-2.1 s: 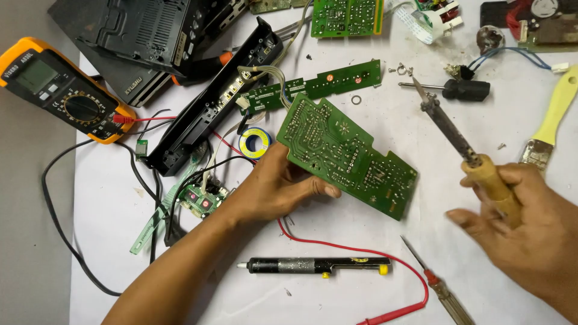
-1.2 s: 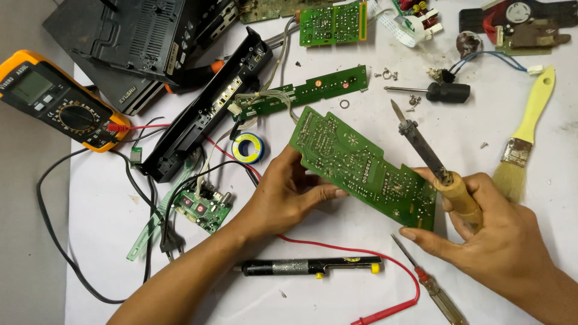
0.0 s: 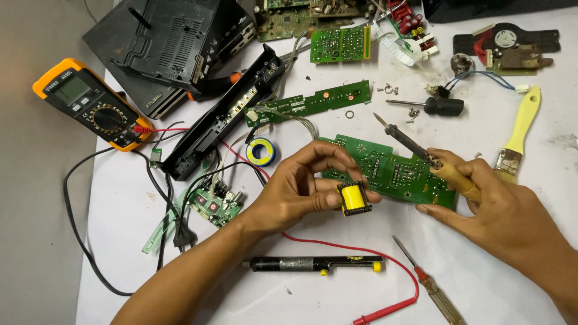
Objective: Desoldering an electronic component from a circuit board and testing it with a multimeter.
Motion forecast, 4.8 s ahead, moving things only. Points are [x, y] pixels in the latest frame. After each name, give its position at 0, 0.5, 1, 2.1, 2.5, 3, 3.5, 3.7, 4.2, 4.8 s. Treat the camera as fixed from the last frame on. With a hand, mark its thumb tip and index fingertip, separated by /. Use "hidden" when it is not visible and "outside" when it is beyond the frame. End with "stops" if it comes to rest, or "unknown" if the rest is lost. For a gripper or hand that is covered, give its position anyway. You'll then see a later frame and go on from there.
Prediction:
wooden-handled soldering iron: [433, 162] [466, 148] [477, 144] [452, 188] [432, 194] [431, 192] [431, 191] [433, 192] stops
small yellow and black transformer: [353, 198] [358, 200] [351, 172] [339, 168] stops
left hand: [340, 198]/[350, 165] [343, 200]/[352, 177] [342, 179]/[332, 159] [338, 176]/[322, 168] [343, 177]/[325, 176] [346, 179]/[324, 180] stops
right hand: [428, 214]/[463, 182] [459, 178]/[475, 167] [508, 173]/[510, 152] [469, 206]/[461, 188] [454, 218]/[459, 186] [452, 216]/[461, 186] [450, 212]/[459, 185] [453, 218]/[461, 186] stops

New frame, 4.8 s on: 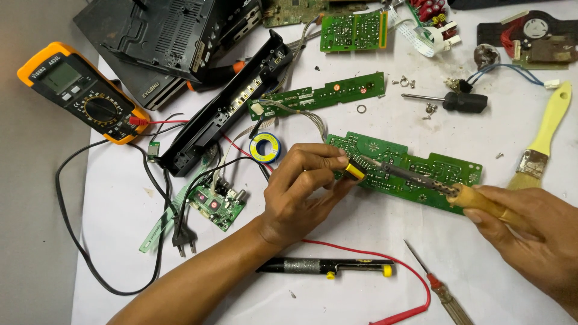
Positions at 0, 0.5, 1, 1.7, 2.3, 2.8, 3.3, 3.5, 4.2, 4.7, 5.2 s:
left hand: [356, 177]/[332, 180] [353, 173]/[333, 179] [351, 172]/[338, 183] [348, 169]/[338, 183] [347, 169]/[339, 182] [350, 171]/[337, 182] stops

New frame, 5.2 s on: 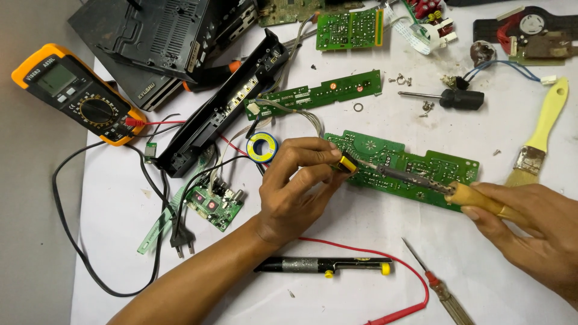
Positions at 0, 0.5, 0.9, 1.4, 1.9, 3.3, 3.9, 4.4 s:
wooden-handled soldering iron: [449, 190] [453, 185] [450, 189] [449, 189] [449, 186] [452, 184] [461, 178] [469, 174]
small yellow and black transformer: [348, 163] [347, 163] [349, 163] [348, 163] [349, 163] [347, 163] [334, 147] [330, 140]
left hand: [347, 169]/[330, 173] [347, 169]/[329, 175] [349, 169]/[331, 174] [348, 169]/[330, 175] [349, 169]/[331, 174] [348, 167]/[333, 174] [342, 163]/[313, 151] [326, 150]/[307, 128]
right hand: [470, 213]/[478, 182] [473, 209]/[486, 180] [469, 213]/[480, 183] [467, 210]/[480, 182] [469, 209]/[481, 181] [472, 207]/[481, 178] [481, 199]/[495, 173] [488, 200]/[506, 170]

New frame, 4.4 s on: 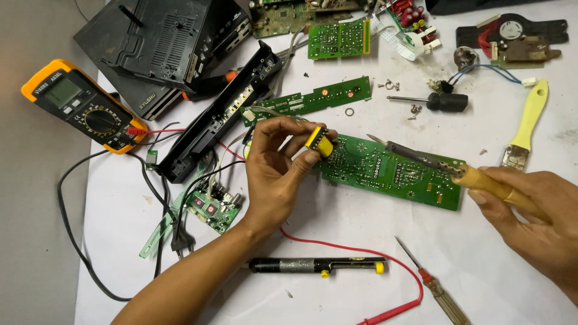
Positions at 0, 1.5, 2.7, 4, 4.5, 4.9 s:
wooden-handled soldering iron: [457, 172] [460, 187] [474, 170] [459, 195] [453, 192] [455, 191]
small yellow and black transformer: [320, 143] [341, 160] [353, 181] [354, 173] stops
left hand: [317, 152]/[298, 132] [324, 156]/[334, 154] [341, 185]/[354, 162] [337, 167]/[335, 169] [337, 165]/[331, 173] [338, 165]/[333, 174]
right hand: [476, 197]/[491, 168] [481, 213]/[489, 180] [492, 193]/[501, 168] [482, 215]/[487, 184] [475, 215]/[484, 182] [480, 217]/[486, 181]

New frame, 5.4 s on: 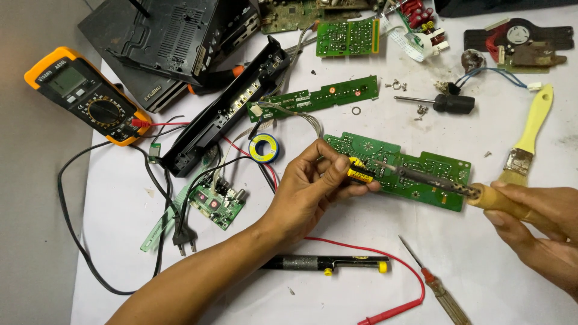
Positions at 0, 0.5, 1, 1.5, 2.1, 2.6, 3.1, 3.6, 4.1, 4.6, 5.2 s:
wooden-handled soldering iron: [472, 192] [465, 190] [460, 190] [455, 192] [457, 190] [456, 190] [464, 188] [461, 188] [459, 190] [447, 192] [447, 191]
small yellow and black transformer: [359, 170] [358, 169] [357, 165] [358, 166] [357, 166] [357, 165] [357, 165] [342, 153] [342, 167] [346, 172] [346, 174]
left hand: [345, 161]/[337, 171] [343, 161]/[337, 170] [344, 161]/[335, 164] [346, 161]/[334, 166] [345, 161]/[334, 165] [344, 161]/[334, 165] [344, 160]/[336, 165] [344, 168]/[321, 145] [357, 186]/[327, 158] [363, 192]/[331, 166] [362, 191]/[332, 167]
right hand: [495, 214]/[502, 185] [490, 215]/[498, 182] [484, 216]/[493, 181] [476, 218]/[486, 183] [482, 211]/[490, 181] [480, 214]/[488, 184] [489, 209]/[496, 181] [485, 213]/[493, 181] [481, 214]/[493, 182] [467, 212]/[480, 183] [465, 214]/[479, 185]

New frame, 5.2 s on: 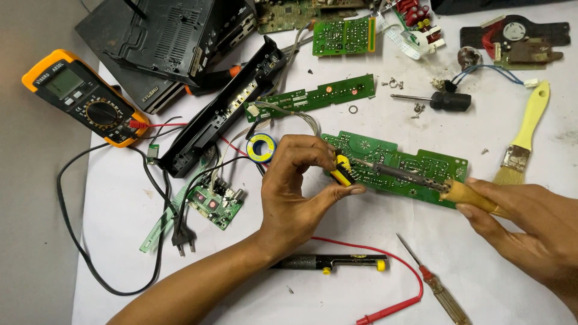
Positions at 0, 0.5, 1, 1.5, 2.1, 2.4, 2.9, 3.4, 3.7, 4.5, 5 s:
small yellow and black transformer: [342, 171] [345, 172] [344, 171] [343, 171] [344, 171] [344, 171] [346, 172] [350, 175] [353, 177] stops
left hand: [359, 188]/[328, 165] [362, 189]/[332, 165] [362, 190]/[331, 165] [361, 189]/[331, 166] [362, 189]/[329, 166] [362, 188]/[330, 165] [360, 183]/[334, 169] [361, 184]/[339, 173] [364, 186]/[344, 177] [364, 183]/[356, 184] [364, 184]/[355, 182]

